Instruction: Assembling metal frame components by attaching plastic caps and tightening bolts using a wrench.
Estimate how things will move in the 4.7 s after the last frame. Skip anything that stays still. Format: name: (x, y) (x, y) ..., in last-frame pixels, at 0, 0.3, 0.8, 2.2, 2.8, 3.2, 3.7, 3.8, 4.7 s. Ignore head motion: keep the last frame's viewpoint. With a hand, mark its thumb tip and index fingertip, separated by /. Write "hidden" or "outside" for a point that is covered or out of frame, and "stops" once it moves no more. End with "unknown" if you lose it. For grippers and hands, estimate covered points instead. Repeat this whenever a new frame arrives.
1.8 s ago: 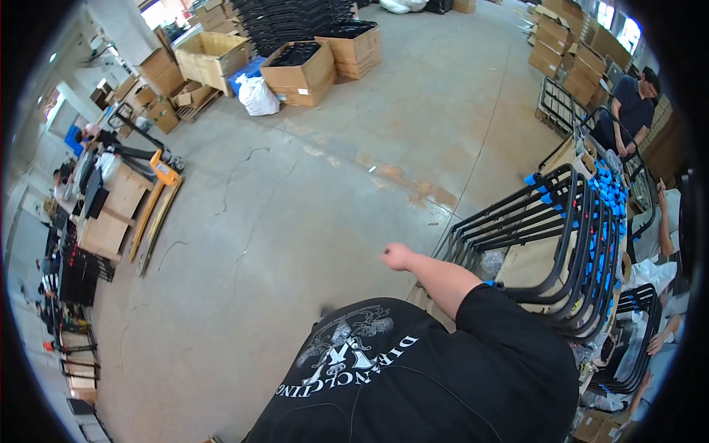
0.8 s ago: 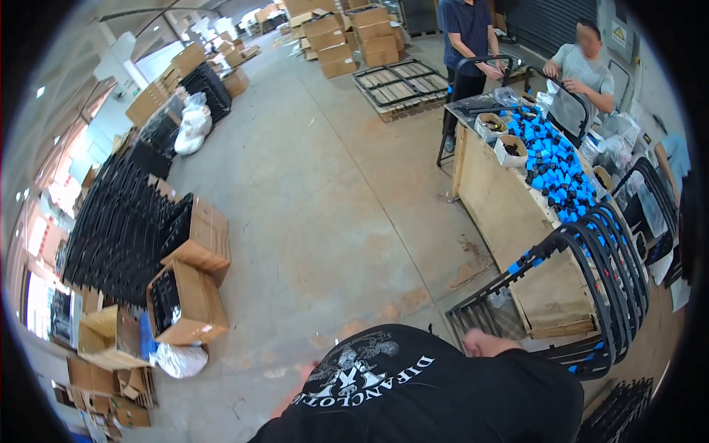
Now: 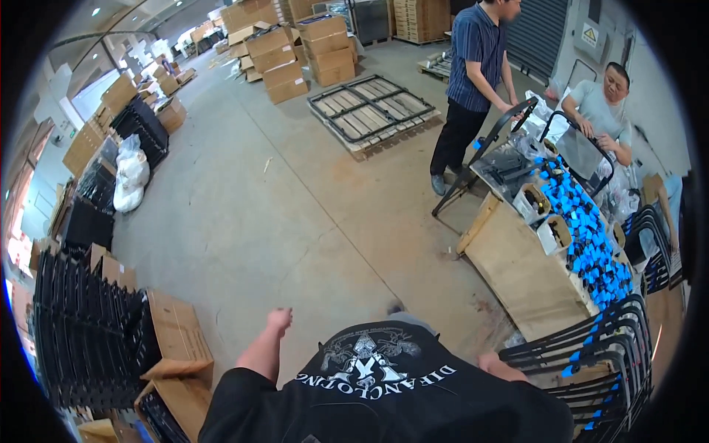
black metal tube frame: (383, 121) (383, 121) (383, 121) (383, 121) (350, 119) (359, 105) (339, 75) (329, 72) (342, 51)
left hand: (296, 327)/(297, 331) (308, 269)/(306, 274) (308, 221)/(303, 225) (315, 112)/(315, 113) (356, 119)/(356, 121) (349, 119)/(343, 121) (335, 105)/(336, 106) (338, 100)/(340, 101) (346, 64)/(348, 64)
right hand: (480, 373)/(480, 373) (455, 314)/(455, 315) (389, 159)/(392, 162) (384, 107)/(384, 109) (392, 135)/(393, 139) (389, 118)/(389, 120) (346, 61)/(348, 61) (332, 56)/(334, 56) (338, 44)/(343, 46)

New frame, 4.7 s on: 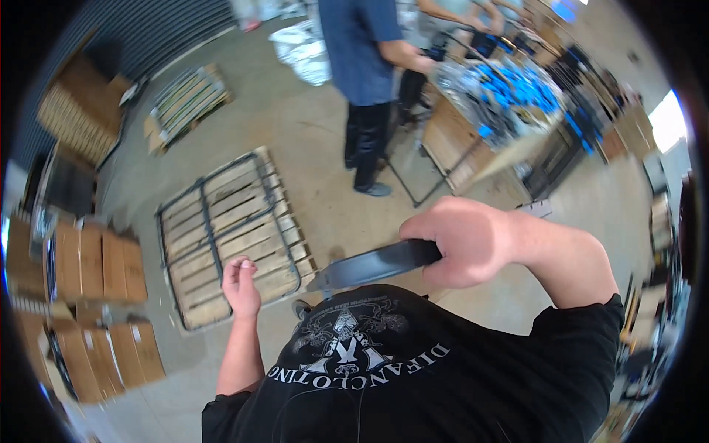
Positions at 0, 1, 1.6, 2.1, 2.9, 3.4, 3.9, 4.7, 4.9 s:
black metal tube frame: (377, 266) (570, 185) (590, 165) (581, 130) (578, 107) (567, 95) (573, 91) (567, 94) (567, 93)
left hand: (245, 267)/(247, 263) (538, 185)/(540, 175) (523, 129)/(520, 135) (512, 132)/(511, 140) (530, 117)/(533, 124) (517, 105)/(512, 108) (549, 90)/(541, 90) (543, 95)/(538, 98) (543, 94)/(538, 97)
right hand: (433, 271)/(425, 254) (547, 198)/(550, 192) (597, 193)/(590, 196) (574, 136)/(570, 140) (568, 108)/(566, 112) (553, 94)/(549, 99) (556, 155)/(559, 158) (527, 126)/(520, 124) (523, 124)/(517, 123)

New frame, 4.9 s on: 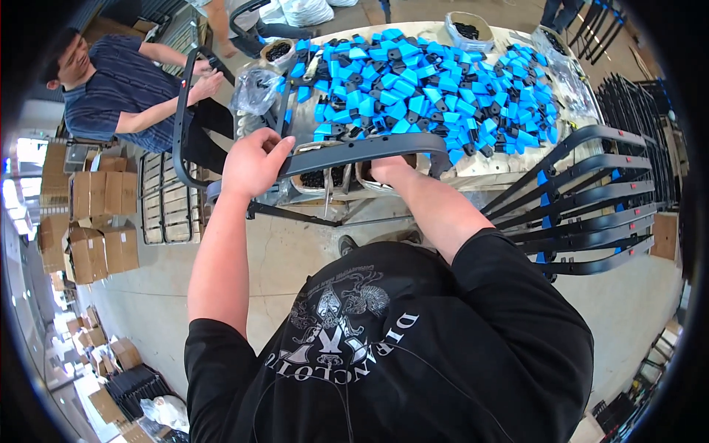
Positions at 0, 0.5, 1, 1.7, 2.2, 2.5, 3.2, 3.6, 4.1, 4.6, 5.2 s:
black metal tube frame: (332, 155) (314, 161) (319, 160) (315, 160) (316, 161) (308, 161) (336, 153) stops
handful of black bolts: hidden (384, 173) (386, 172) (389, 178) (391, 182) (393, 185) (446, 253) (449, 265) (427, 230) (408, 215) hidden
left hand: (291, 142)/(278, 149) (293, 144)/(281, 151) (290, 145)/(280, 152) (291, 145)/(281, 150) (292, 146)/(281, 150) (267, 166)/(257, 160) (319, 173)/(321, 161) (315, 170)/(315, 164) (311, 164)/(302, 158) (382, 203)/(382, 189) (346, 217)/(346, 213)
right hand: (377, 163)/(374, 155) (383, 158)/(379, 156) (388, 162)/(385, 157) (378, 160)/(374, 153) (375, 157)/(375, 153) (391, 170)/(388, 176) (447, 243)/(444, 245) (451, 253)/(450, 253) (426, 213)/(425, 216) (412, 193)/(404, 204) (449, 172)/(454, 168)

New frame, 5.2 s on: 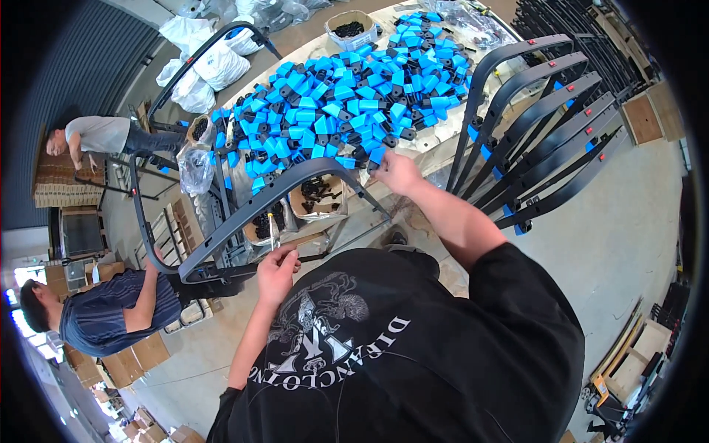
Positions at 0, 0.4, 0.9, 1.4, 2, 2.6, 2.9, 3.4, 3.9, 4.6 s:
blue and black plastic cap: (378, 156) (362, 162) (376, 155) (334, 225) (334, 230) (365, 223) (371, 222) (356, 224) (331, 257) (332, 298)
blue and black plastic cap: hidden hidden (386, 156) (326, 230) (321, 232) (351, 230) (360, 231) (352, 249) (318, 265) (322, 300)
handful of black bolts: hidden hidden hidden hidden hidden hidden hidden (392, 212) (438, 227) (445, 300)
left hand: (293, 253)/(295, 249) (294, 278)/(294, 273) (306, 268)/(303, 261) (348, 243)/(343, 215) (336, 243)/(337, 232) (375, 232)/(367, 225) (381, 228)/(372, 222) (361, 227)/(362, 226) (338, 264)/(336, 251) (336, 306)/(337, 294)
right hand: (378, 171)/(383, 165) (377, 165)/(366, 159) (380, 172)/(375, 153) (340, 217)/(343, 209) (347, 231)/(346, 222) (366, 219)/(365, 218) (372, 220)/(371, 219) (385, 199)/(376, 203) (434, 214)/(429, 217) (444, 292)/(440, 294)

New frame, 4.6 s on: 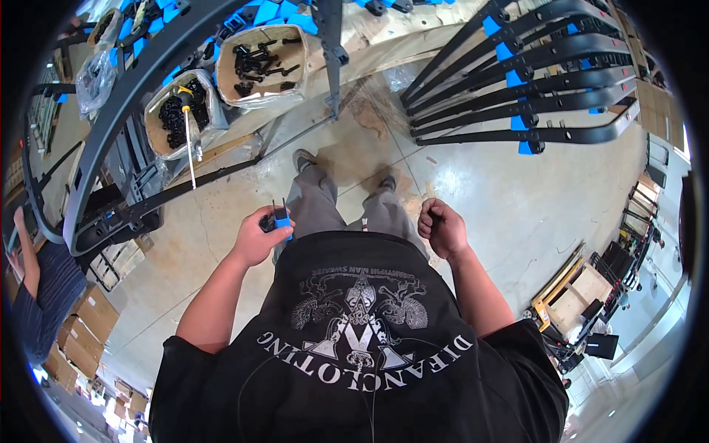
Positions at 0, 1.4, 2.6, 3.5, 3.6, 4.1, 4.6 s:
blue and black plastic cap: (282, 220) (340, 122) (345, 85) (341, 72) stops
blue and black plastic cap: (268, 224) (321, 146) (334, 116) (314, 97) (298, 104) (306, 110) (314, 116)
handful of black bolts: (434, 219) hidden (358, 62) (379, 76) (383, 78) hidden hidden
left hand: (289, 230)/(287, 213) (351, 117)/(345, 120) (355, 90)/(347, 84) (342, 86)/(333, 94) (328, 91)/(320, 103) (369, 102)/(363, 82) (318, 71)/(319, 75)
right hand: (433, 208)/(427, 211) (421, 129)/(417, 139) (355, 49)/(344, 53) (358, 33)/(355, 66) (373, 24)/(359, 64) (351, 40)/(325, 77) (345, 64)/(351, 59)

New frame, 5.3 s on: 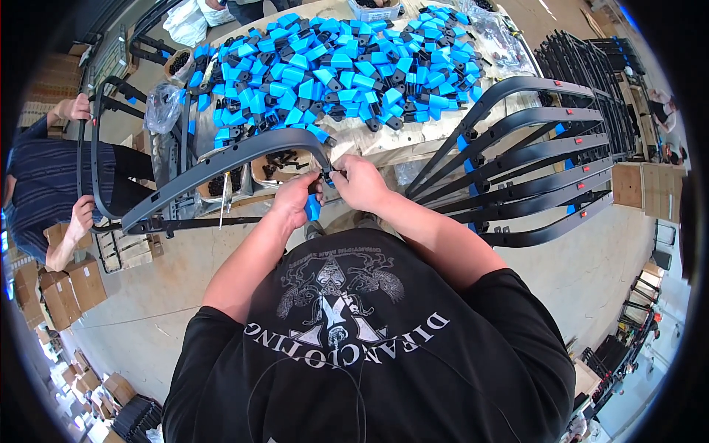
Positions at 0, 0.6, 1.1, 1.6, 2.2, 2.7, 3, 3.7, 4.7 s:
blue and black plastic cap: (312, 206) (311, 203) (308, 208) (289, 227) (268, 250) (247, 255) (234, 258) (199, 266) (171, 273)
left hand: (316, 169)/(319, 180) (322, 182)/(319, 173) (320, 172)/(322, 180) (320, 175)/(322, 181) (278, 224)/(278, 209) (233, 254)/(234, 245) (221, 267)/(222, 261) (213, 254)/(207, 243) (159, 249)/(163, 243)
right hand: (334, 175)/(341, 174) (334, 175)/(341, 172) (334, 175)/(341, 172) (335, 174)/(341, 172) (325, 199)/(328, 201) (284, 164)/(279, 160) (284, 167)/(284, 161) (228, 208)/(225, 223) (175, 261)/(186, 254)

